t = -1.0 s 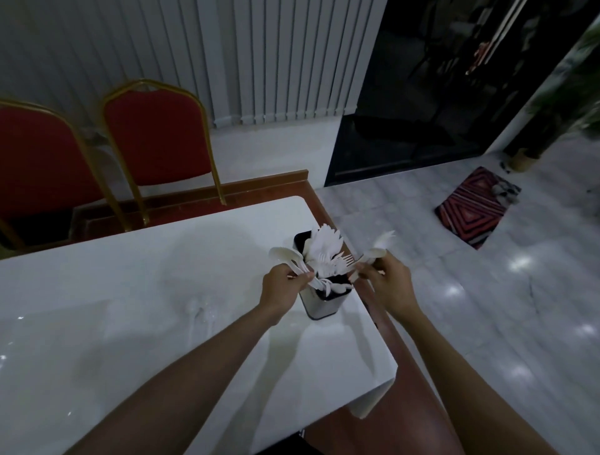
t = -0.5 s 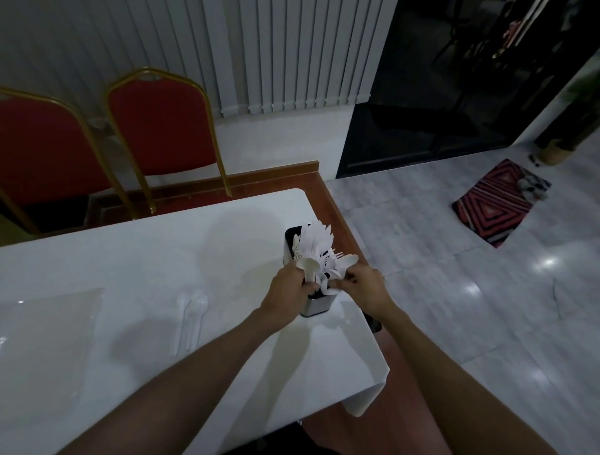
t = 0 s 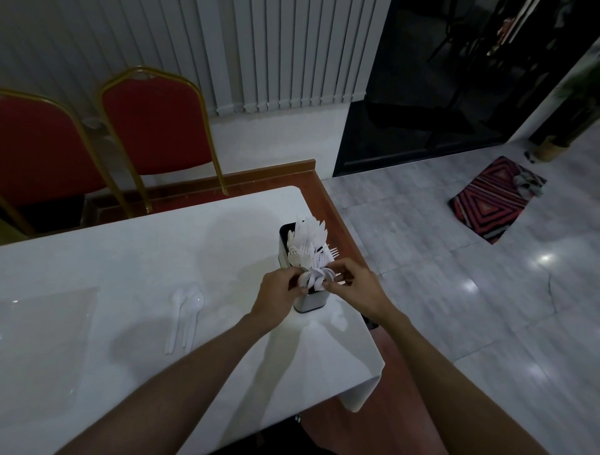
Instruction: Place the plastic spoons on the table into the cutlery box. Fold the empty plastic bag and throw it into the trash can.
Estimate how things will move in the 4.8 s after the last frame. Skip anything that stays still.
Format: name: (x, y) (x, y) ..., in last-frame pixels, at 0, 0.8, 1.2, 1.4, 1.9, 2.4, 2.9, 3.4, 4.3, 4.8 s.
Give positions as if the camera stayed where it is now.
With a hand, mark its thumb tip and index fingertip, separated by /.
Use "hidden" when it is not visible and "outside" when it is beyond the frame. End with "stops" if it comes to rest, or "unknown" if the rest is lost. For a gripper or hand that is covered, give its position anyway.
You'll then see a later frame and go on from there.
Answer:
white plastic spoon: (175, 316) (175, 316) (167, 310) (157, 315) (147, 314) (191, 246) (286, 258) (306, 278) hidden hidden
bunch of white plastic spoons: (192, 314) (192, 314) (189, 313) (191, 308) (190, 305) (248, 241) (341, 254) (327, 274) hidden hidden
black-rimmed cutlery box: (305, 271) (305, 271) (305, 271) (305, 271) (305, 271) (305, 271) (305, 271) (305, 271) (305, 271) (290, 259)
left hand: (308, 290)/(309, 275) (171, 321)/(161, 318) (159, 333)/(155, 333) (151, 341)/(144, 342) (146, 341)/(144, 338) (204, 272)/(197, 260) (294, 270)/(291, 272) (300, 286)/(298, 272) (263, 266)/(272, 246) (258, 252)/(259, 228)
right hand: (323, 283)/(326, 269) (214, 319)/(218, 311) (184, 322)/(202, 325) (190, 315)/(194, 321) (183, 314)/(189, 315) (233, 256)/(246, 263) (333, 263)/(340, 262) (323, 285)/(329, 266) (321, 298)/(332, 277) (289, 287)/(316, 263)

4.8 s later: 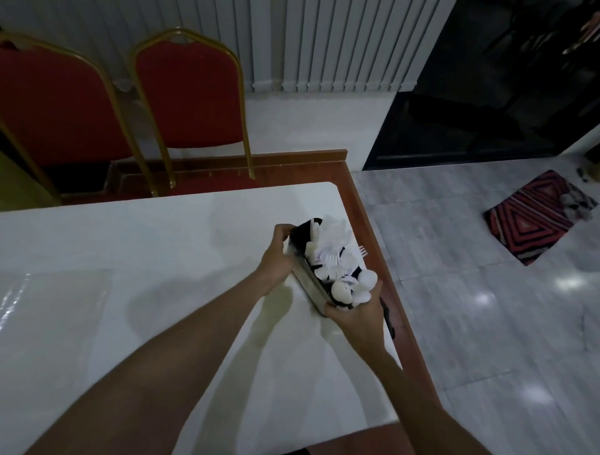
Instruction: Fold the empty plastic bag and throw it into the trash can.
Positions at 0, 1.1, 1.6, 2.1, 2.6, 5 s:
black-rimmed cutlery box: (324, 270) (210, 240) (211, 238) (211, 238) (211, 238) hidden
clear plastic bag: (47, 336) (47, 336) (24, 334) (131, 343) (141, 349) (346, 301)
left hand: (292, 261)/(296, 233) (168, 257)/(157, 246) (69, 364)/(66, 363) (69, 361)/(60, 378) outside (381, 290)/(370, 290)
right hand: (324, 308)/(357, 283) (237, 248)/(245, 215) (178, 308)/(182, 290) (141, 321)/(140, 317) (64, 396)/(54, 372) (400, 318)/(409, 305)

